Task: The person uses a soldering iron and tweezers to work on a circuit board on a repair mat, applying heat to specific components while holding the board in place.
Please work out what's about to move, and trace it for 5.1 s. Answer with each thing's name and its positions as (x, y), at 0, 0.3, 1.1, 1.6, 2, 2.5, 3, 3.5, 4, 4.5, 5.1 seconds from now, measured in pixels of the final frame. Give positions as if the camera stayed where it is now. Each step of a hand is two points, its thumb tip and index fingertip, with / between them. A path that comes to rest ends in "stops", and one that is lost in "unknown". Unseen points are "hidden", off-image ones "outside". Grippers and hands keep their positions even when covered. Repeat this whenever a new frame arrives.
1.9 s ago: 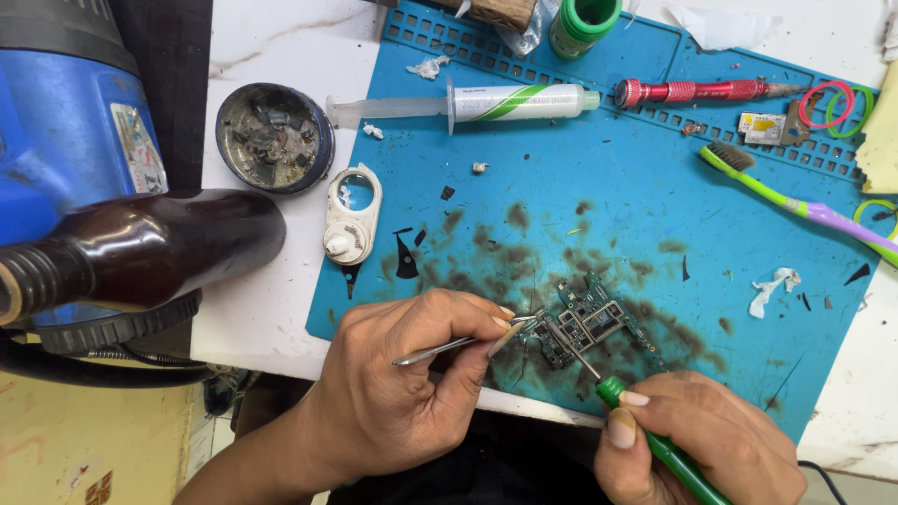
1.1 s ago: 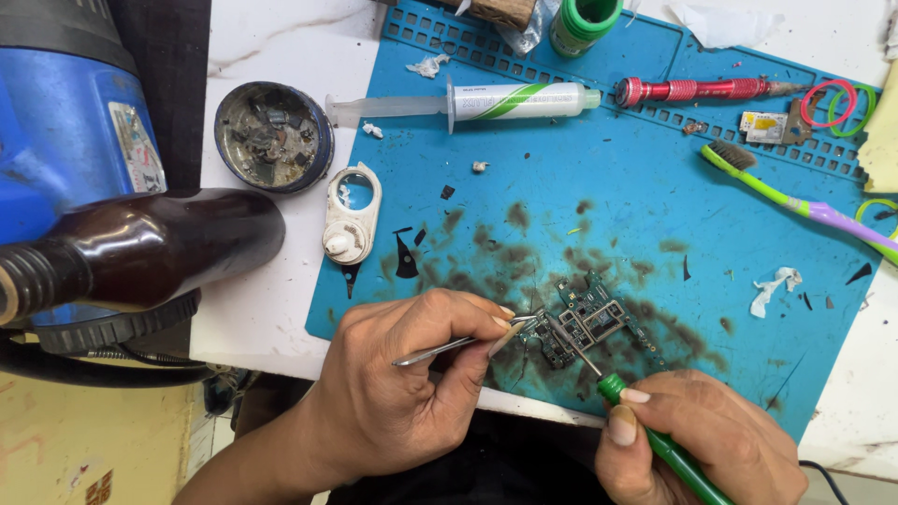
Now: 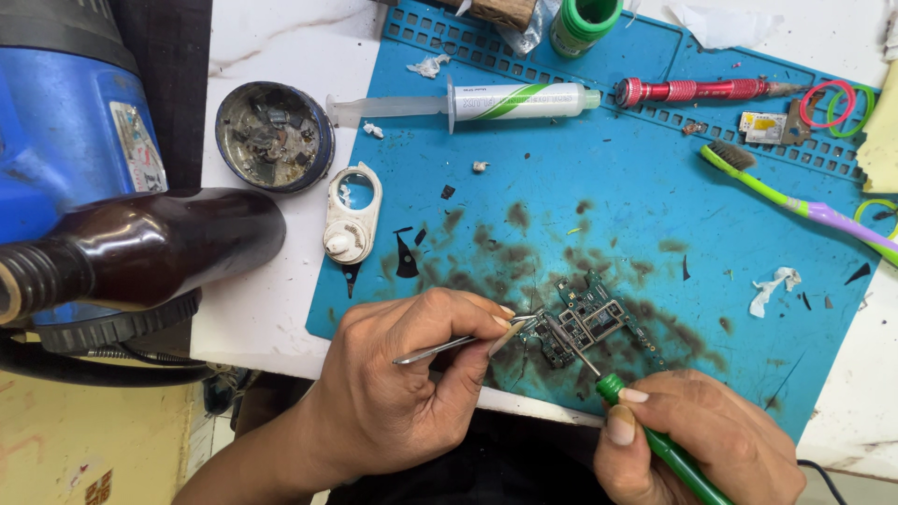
green-handled soldering iron: (612, 390) (612, 391) (611, 392) (609, 393) (610, 394) (610, 393) (611, 393) (612, 393) (613, 392) (615, 391) (697, 364)
right hand: (622, 389)/(653, 388) (621, 389)/(651, 388) (621, 389)/(650, 389) (621, 390)/(649, 387) (618, 389)/(646, 387) (619, 389)/(647, 387) (620, 387)/(649, 386) (622, 388)/(650, 387) (620, 387)/(651, 386) (625, 388)/(656, 388) (633, 370)/(667, 352)

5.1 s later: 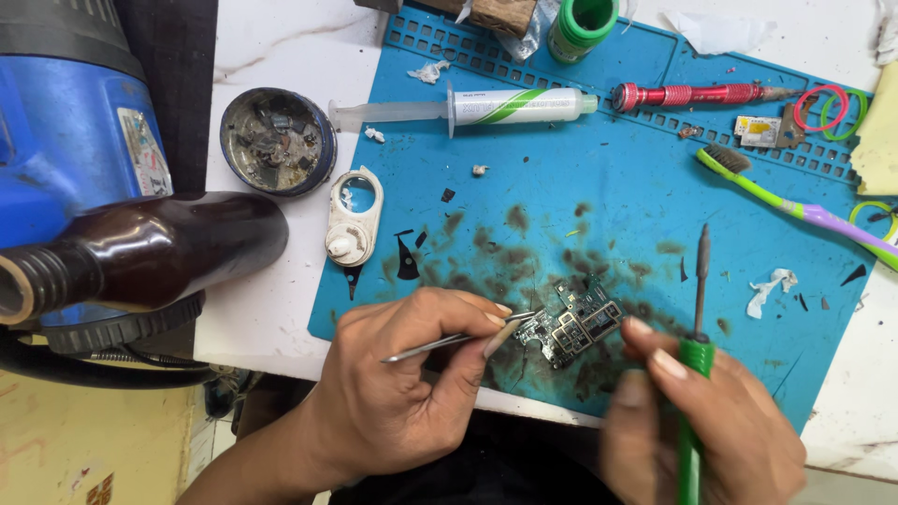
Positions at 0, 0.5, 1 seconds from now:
green-handled soldering iron: (695, 365) (680, 333) (661, 332)
right hand: (632, 371)/(665, 353) (591, 349)/(644, 304) (601, 371)/(633, 324)

